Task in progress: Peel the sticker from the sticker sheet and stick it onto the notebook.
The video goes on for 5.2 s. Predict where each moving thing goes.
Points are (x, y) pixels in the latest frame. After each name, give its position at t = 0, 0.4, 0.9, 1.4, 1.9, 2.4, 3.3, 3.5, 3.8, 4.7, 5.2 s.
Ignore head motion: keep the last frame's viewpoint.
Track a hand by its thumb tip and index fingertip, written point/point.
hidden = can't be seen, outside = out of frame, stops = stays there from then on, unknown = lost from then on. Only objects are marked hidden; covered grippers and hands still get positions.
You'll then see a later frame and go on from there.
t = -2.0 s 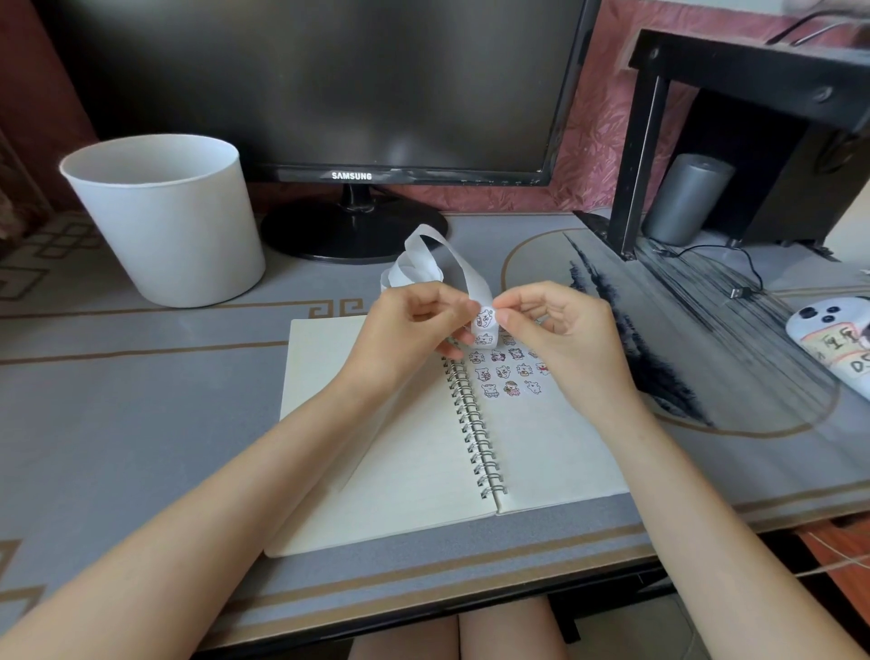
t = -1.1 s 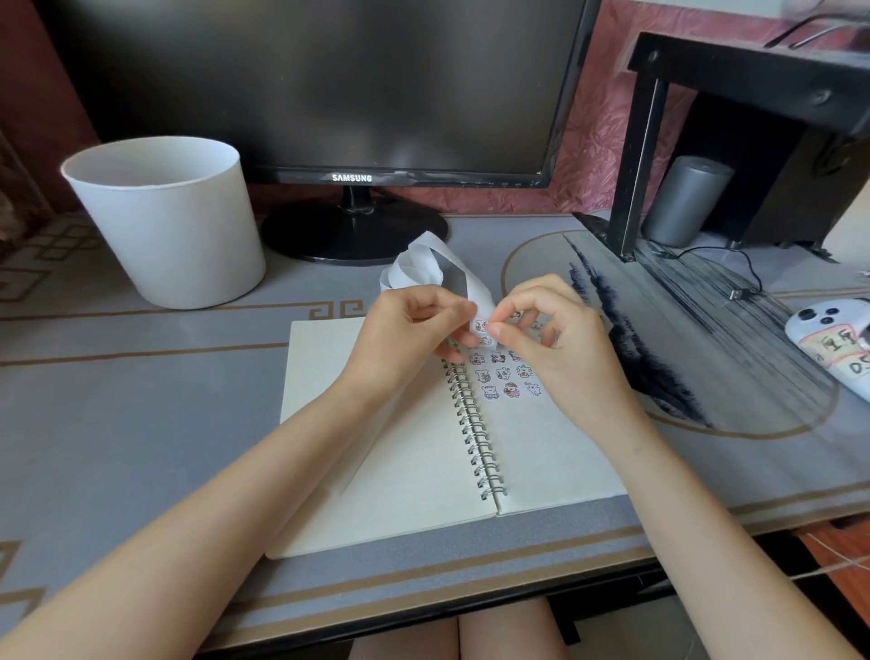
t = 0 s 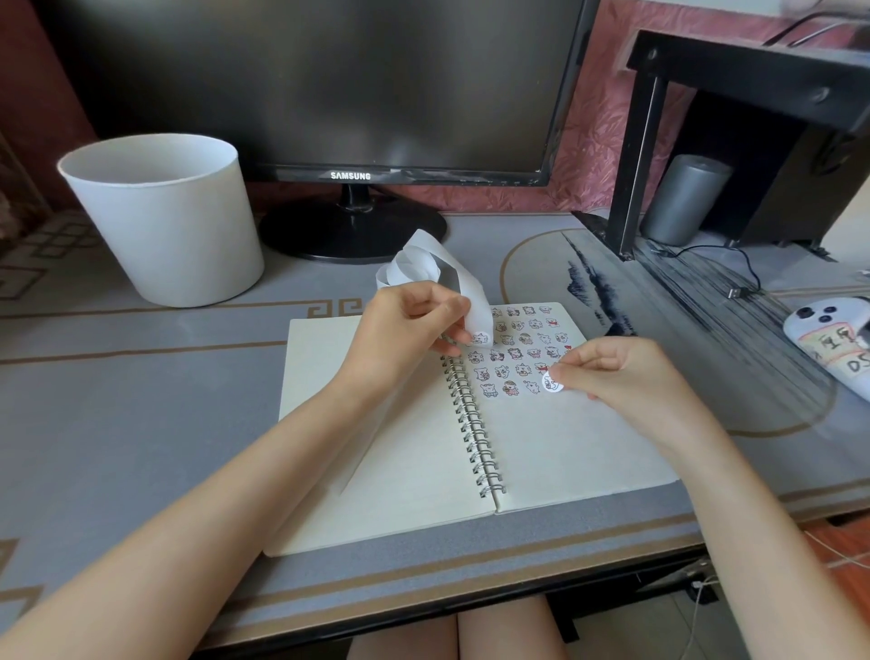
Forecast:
left hand: (459, 302)/(469, 318) (460, 301)/(469, 319) (460, 301)/(468, 319) (461, 301)/(468, 318) (461, 301)/(469, 318) (460, 301)/(470, 318) (460, 300)/(469, 317) (459, 297)/(465, 316) (457, 289)/(464, 312) (482, 315)/(488, 322) (469, 306)/(475, 324)
right hand: (545, 372)/(553, 369) (545, 373)/(552, 370) (544, 374)/(554, 373) (543, 378)/(554, 374) (539, 365)/(560, 357) (543, 383)/(559, 364) (550, 363)/(556, 358) (530, 320)/(538, 325) (480, 326)/(492, 306) (490, 322)/(494, 313) (491, 326)/(495, 327)

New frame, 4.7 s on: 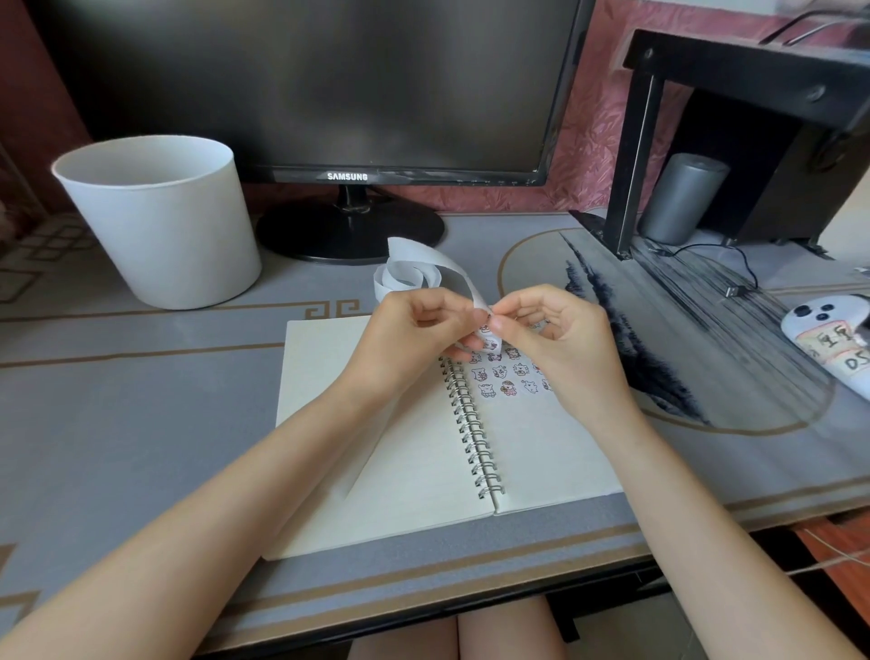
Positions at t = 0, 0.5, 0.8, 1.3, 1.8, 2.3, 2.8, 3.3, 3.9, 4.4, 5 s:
long white sticker backing strip: (434, 257) (442, 247) (440, 250) (442, 250) (441, 250) (440, 250) (440, 249) (440, 249) (440, 249) (441, 249) (453, 245)
round cartoon sticker: (487, 328) (484, 328) (538, 334) (572, 379) stops
left hand: (480, 315)/(486, 322) (467, 306)/(472, 325) (463, 305)/(469, 325) (463, 305)/(470, 326) (462, 305)/(468, 325) (462, 303)/(468, 324) (462, 304)/(469, 324) (462, 305)/(469, 325) (464, 303)/(471, 323) (463, 299)/(470, 322) (479, 311)/(483, 326)
right hand: (488, 323)/(491, 313) (488, 326)/(493, 328) (541, 331)/(545, 328) (568, 368)/(571, 369) (566, 367)/(573, 369) (564, 372)/(571, 372) (562, 376)/(571, 372) (558, 366)/(577, 358) (574, 379)/(579, 365) (509, 316)/(514, 305) (495, 325)/(501, 313)

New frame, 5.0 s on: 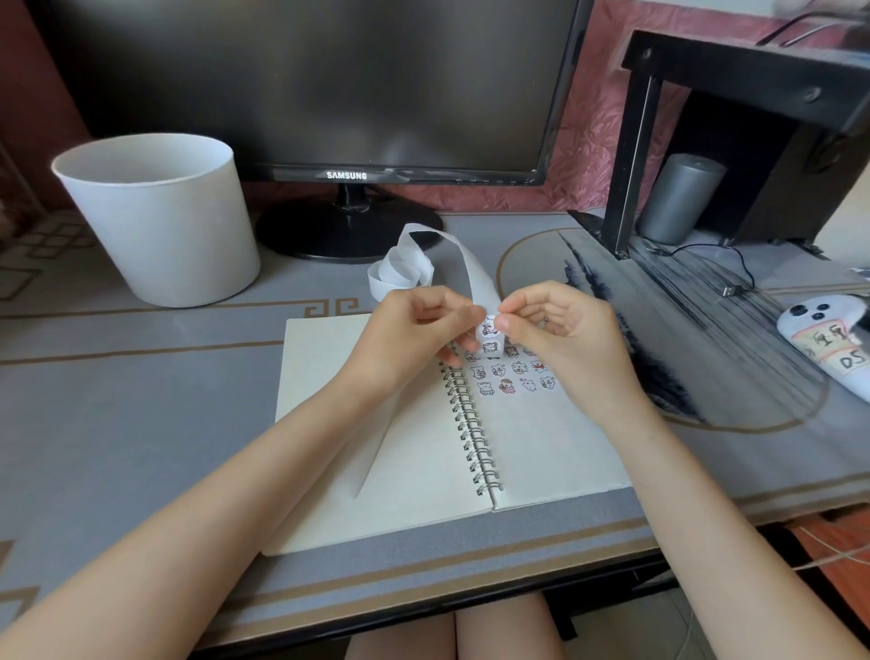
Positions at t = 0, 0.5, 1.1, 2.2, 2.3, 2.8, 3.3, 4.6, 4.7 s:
long white sticker backing strip: (451, 244) (445, 246) (433, 253) (430, 266) (429, 262) (428, 259) (428, 266) stops
round cartoon sticker: (489, 325) (489, 326) (492, 327) (491, 331) (491, 330) (496, 318) (590, 374) stops
right hand: (494, 323)/(499, 311) (491, 324)/(495, 315) (495, 324)/(499, 316) (494, 327)/(497, 327) (493, 326)/(497, 327) (502, 321)/(505, 320) (587, 361)/(588, 365) stops

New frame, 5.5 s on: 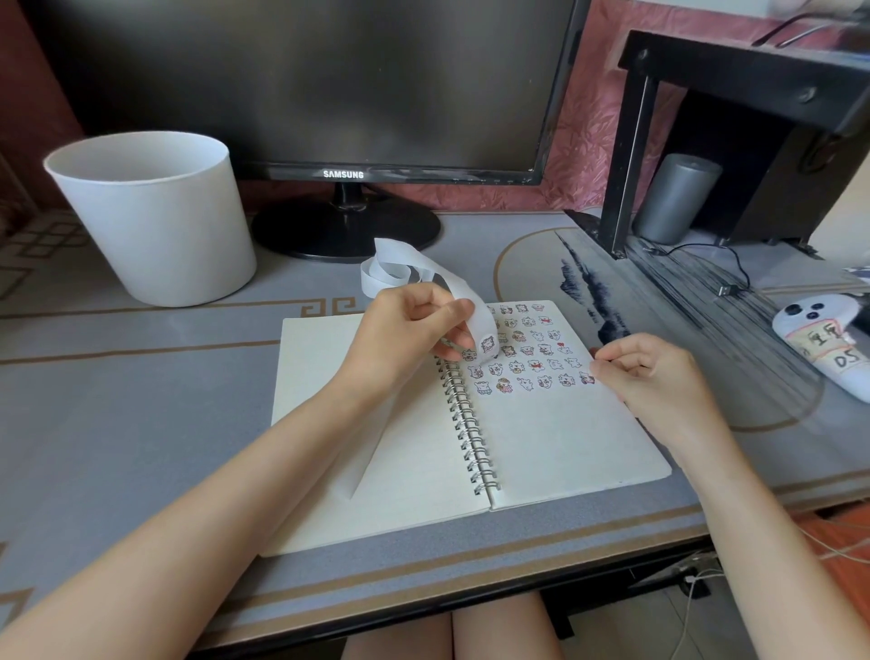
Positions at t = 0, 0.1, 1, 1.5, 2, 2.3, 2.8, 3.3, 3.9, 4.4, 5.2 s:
long white sticker backing strip: (424, 265) (423, 265) (424, 265) (424, 258) (436, 238) (429, 242) stops
round cartoon sticker with square design: (488, 343) (487, 343) (489, 342) (486, 337) (483, 324) (482, 323) (482, 324) (487, 325) (489, 404) stops
right hand: (590, 361)/(595, 358) (584, 356)/(592, 359) (603, 352)/(597, 347) (483, 319)/(489, 297) (489, 313)/(491, 305) (482, 319)/(486, 309) (484, 319)/(487, 315) (494, 321)/(493, 325) (485, 393)/(489, 393) stops

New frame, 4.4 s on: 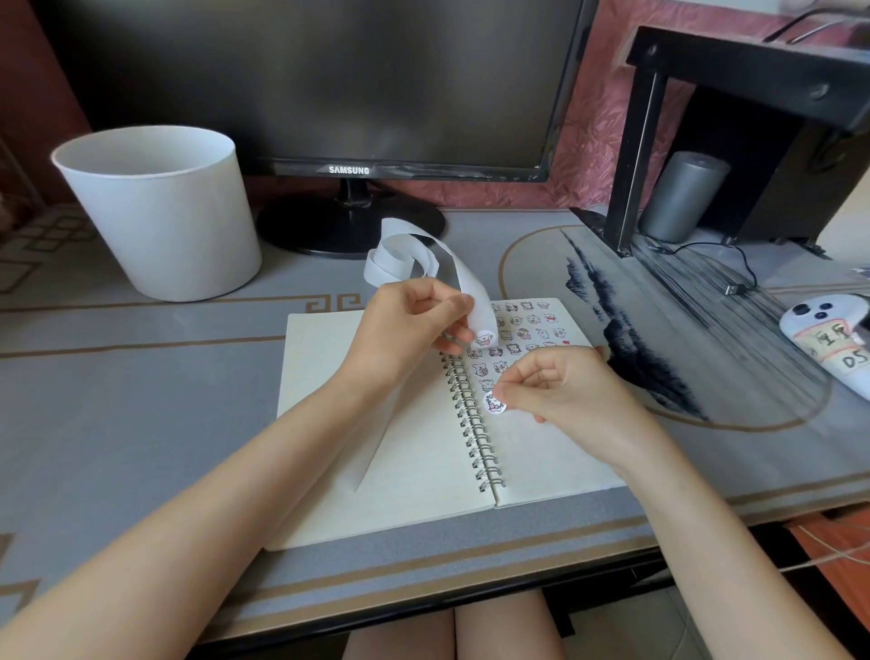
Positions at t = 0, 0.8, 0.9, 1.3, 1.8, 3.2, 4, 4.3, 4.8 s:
round cartoon sticker: (485, 337) (486, 337) (486, 337) (486, 337) (487, 337) (489, 327) (501, 332) (523, 390) (519, 399)
left hand: (465, 299)/(468, 316) (466, 301)/(469, 317) (468, 301)/(470, 317) (466, 301)/(468, 316) (466, 299)/(470, 314) (481, 310)/(487, 323) (474, 308)/(476, 325) stops
right hand: (489, 390)/(495, 391) (489, 394)/(496, 394) (489, 394)/(499, 394) (496, 393)/(508, 373) (488, 384)/(505, 374) (491, 324)/(497, 312) (507, 334)/(511, 334) (519, 377)/(522, 379) (509, 386)/(517, 386)

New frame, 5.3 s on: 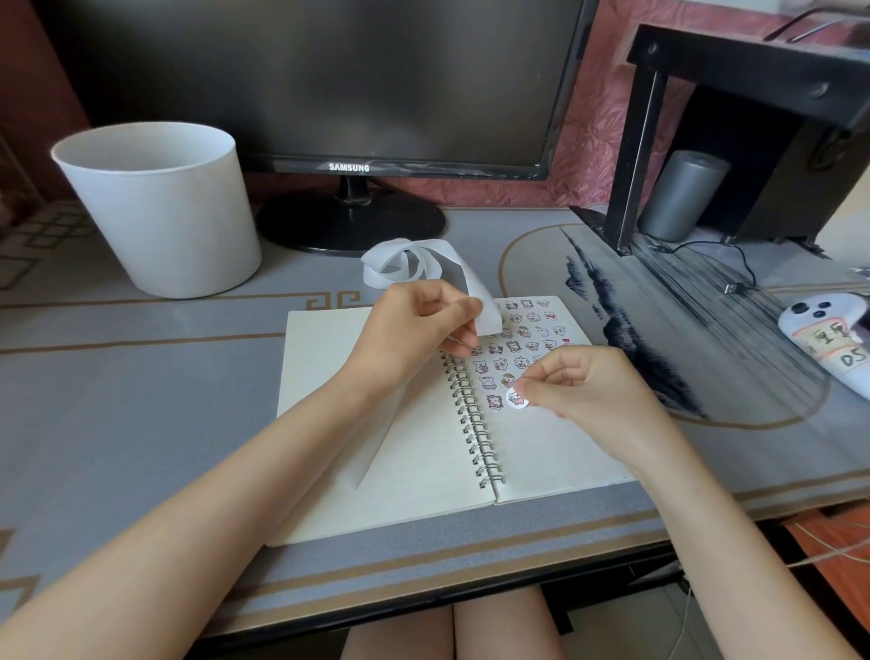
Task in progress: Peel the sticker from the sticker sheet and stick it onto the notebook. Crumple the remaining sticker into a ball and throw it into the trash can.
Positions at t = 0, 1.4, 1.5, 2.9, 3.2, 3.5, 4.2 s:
long white sticker backing strip: (439, 249) (439, 248) (440, 249) (416, 264) (409, 276) (406, 285) (382, 269)
left hand: (475, 306)/(476, 321) (475, 304)/(475, 319) (474, 305)/(475, 320) (416, 296)/(416, 308) (411, 307)/(393, 295) (416, 312)/(371, 226) (373, 133)/(407, 156)
right hand: (508, 386)/(519, 386) (504, 404)/(523, 379) (512, 403)/(523, 379) (481, 251)/(475, 241) (397, 243)/(415, 226) (431, 276)/(401, 260) (436, 229)/(397, 208)

